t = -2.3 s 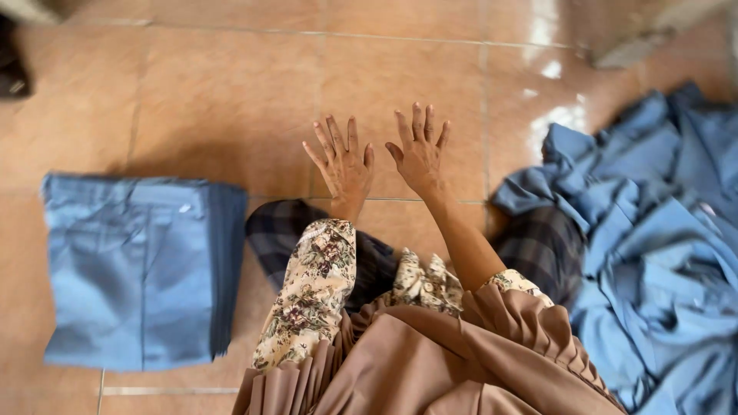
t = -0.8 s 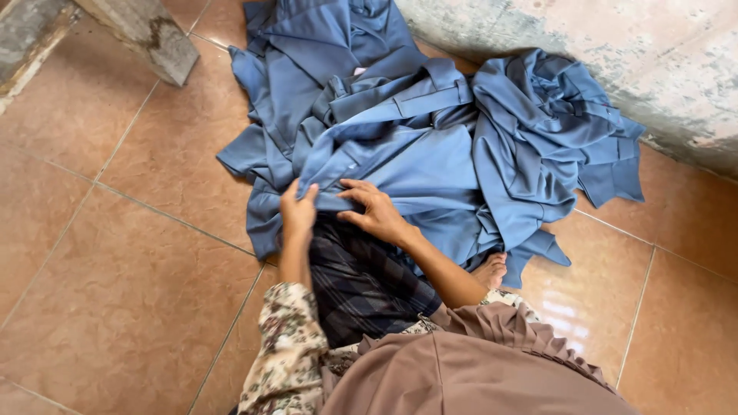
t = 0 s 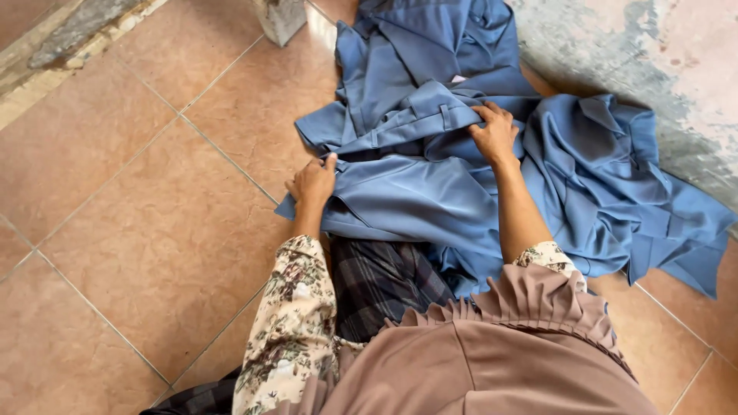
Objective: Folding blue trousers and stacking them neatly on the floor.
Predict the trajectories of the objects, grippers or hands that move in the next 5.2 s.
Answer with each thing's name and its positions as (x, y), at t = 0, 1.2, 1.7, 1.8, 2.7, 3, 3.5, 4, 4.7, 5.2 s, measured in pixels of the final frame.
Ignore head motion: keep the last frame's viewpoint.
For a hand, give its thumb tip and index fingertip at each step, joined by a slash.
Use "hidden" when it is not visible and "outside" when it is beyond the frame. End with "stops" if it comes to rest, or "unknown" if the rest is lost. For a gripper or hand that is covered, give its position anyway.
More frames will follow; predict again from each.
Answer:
blue trousers: (415, 173) (405, 240) (366, 232) (338, 261) (384, 243) (382, 233) (323, 216) (204, 136) (182, 318) (121, 372)
left hand: (334, 155)/(324, 165) (352, 290)/(339, 284) (277, 280)/(267, 282) (251, 282)/(243, 282) (273, 273)/(252, 215) (236, 242)/(229, 230) (84, 213)/(76, 196) outside outside (147, 355)/(173, 349)
right hand: (470, 127)/(468, 110) (362, 233)/(361, 208) (327, 159)/(337, 148) (294, 215)/(297, 209) (329, 247)/(333, 239) (321, 262)/(319, 232) (378, 212)/(393, 196) (289, 92)/(284, 81) (243, 317)/(249, 316) (178, 356)/(173, 360)

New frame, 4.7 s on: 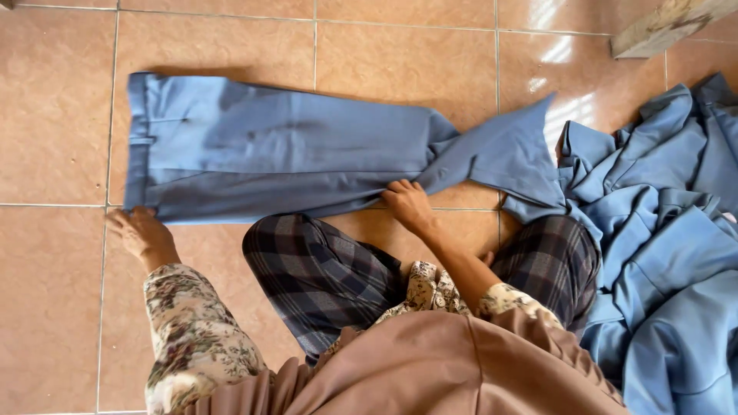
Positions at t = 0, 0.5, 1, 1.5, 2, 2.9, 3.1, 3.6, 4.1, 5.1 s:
blue trousers: (340, 150) (294, 145) (272, 132) (297, 119) (282, 143) (284, 132) (277, 135) (286, 139) (351, 152) (324, 170)
left hand: (148, 220)/(144, 214) (316, 152)/(319, 164) (227, 132)/(249, 128) (202, 135)/(218, 131) (298, 178)/(277, 175) (317, 176)/(315, 171) (314, 188)/(311, 179) (319, 192)/(318, 188) (428, 218)/(422, 198) (344, 200)/(334, 185)
right hand: (382, 195)/(386, 198) (339, 176)/(335, 175) (443, 161)/(437, 140) (474, 166)/(466, 168) (457, 176)/(467, 169) (460, 167)/(467, 170) (449, 170)/(460, 165) (438, 165)/(454, 158) (576, 147)/(578, 127) (457, 174)/(466, 161)

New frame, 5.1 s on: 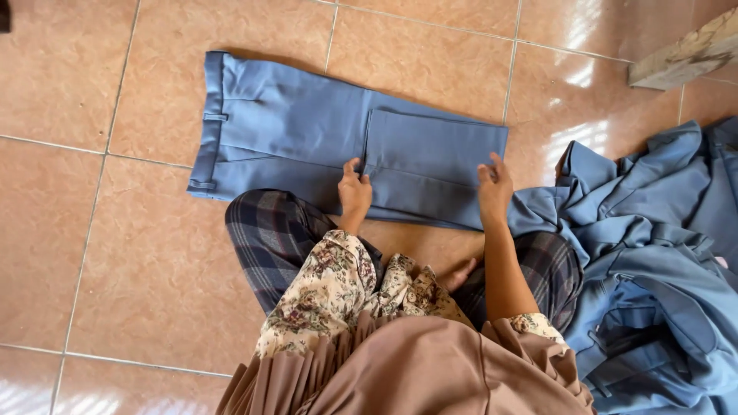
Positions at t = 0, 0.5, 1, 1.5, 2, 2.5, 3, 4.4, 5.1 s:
blue trousers: (352, 144) (350, 160) (350, 165) (345, 162) (350, 160) (453, 166) (434, 164) stops
left hand: (365, 178)/(357, 161) (400, 176)/(396, 153) (400, 178)/(396, 154) (398, 175)/(394, 151) (389, 179)/(378, 160) (482, 218)/(472, 197) (384, 158)/(360, 162) (407, 178)/(403, 155) (406, 174)/(404, 150)
right hand: (482, 166)/(492, 156) (433, 175)/(444, 155) (421, 166)/(434, 142) (491, 147)/(515, 134) (488, 200)/(497, 194) (570, 180)/(574, 157) (455, 179)/(461, 167) (492, 159)/(510, 147) (464, 164)/(484, 141)

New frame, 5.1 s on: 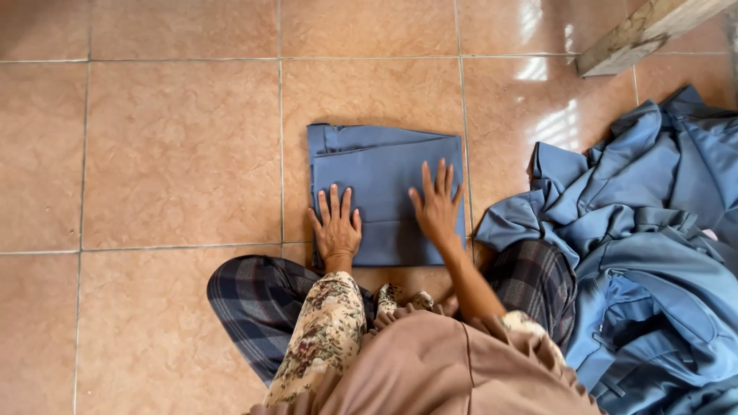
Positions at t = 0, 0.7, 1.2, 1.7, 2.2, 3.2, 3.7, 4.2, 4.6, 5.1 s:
blue trousers: (386, 196) (390, 199) (330, 216) (390, 192) (387, 194) (1, 320) (99, 313) (80, 325) (54, 322) (54, 322)
left hand: (356, 210)/(348, 187) (344, 231)/(318, 227) (316, 231)/(280, 222) (392, 225)/(381, 213) (362, 241)/(349, 241) outside (141, 388)/(113, 401) (125, 394)/(95, 413) (59, 327)/(13, 335) (167, 240)/(122, 229)
right hand: (410, 191)/(425, 164) (394, 269)/(408, 221) (366, 273)/(364, 237) (415, 230)/(398, 236) (415, 234)/(400, 234) (63, 216)/(86, 191) (155, 265)/(162, 231) (142, 269)/(136, 237) (96, 296)/(66, 271) (195, 231)/(178, 198)

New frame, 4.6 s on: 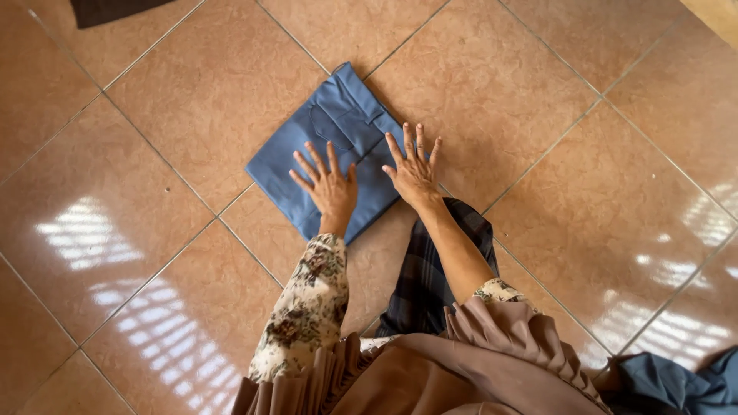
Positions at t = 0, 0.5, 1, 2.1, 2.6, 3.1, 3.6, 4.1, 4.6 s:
left hand: (354, 165)/(329, 145) (462, 172)/(450, 140) (568, 223)/(568, 190) outside outside (697, 347)/(736, 342) outside (687, 274)/(708, 274) (523, 201)/(496, 181)
right hand: (387, 166)/(390, 135) (476, 182)/(496, 151) (587, 238)/(625, 222) outside outside outside outside outside (702, 256)/(730, 247)

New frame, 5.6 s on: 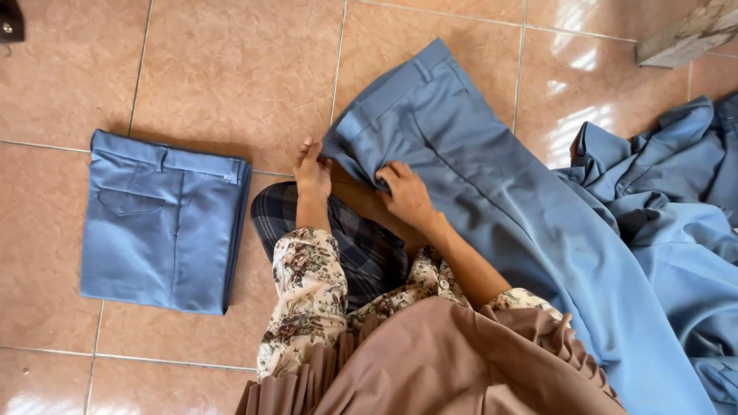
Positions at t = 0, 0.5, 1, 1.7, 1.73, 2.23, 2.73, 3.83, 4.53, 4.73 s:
blue trousers: (525, 213) (531, 217) (536, 217) (526, 209) (524, 209) (408, 152) (395, 154) (386, 152) (366, 137) (331, 145)
left hand: (321, 141)/(310, 141) (347, 158)/(320, 159) (326, 136)/(335, 150) (296, 95)/(280, 89) (289, 95)/(271, 90) (153, 129)/(127, 132) (280, 144)/(273, 118) (319, 167)/(331, 144) (262, 120)/(273, 100) (194, 133)/(194, 115)
right hand: (377, 192)/(379, 176) (364, 163)/(380, 129) (384, 118)/(386, 118) (459, 225)/(453, 196) (461, 225)/(455, 196) (435, 149)/(423, 138) (469, 183)/(465, 172) (495, 190)/(497, 186) (452, 238)/(442, 199) (458, 213)/(444, 183)

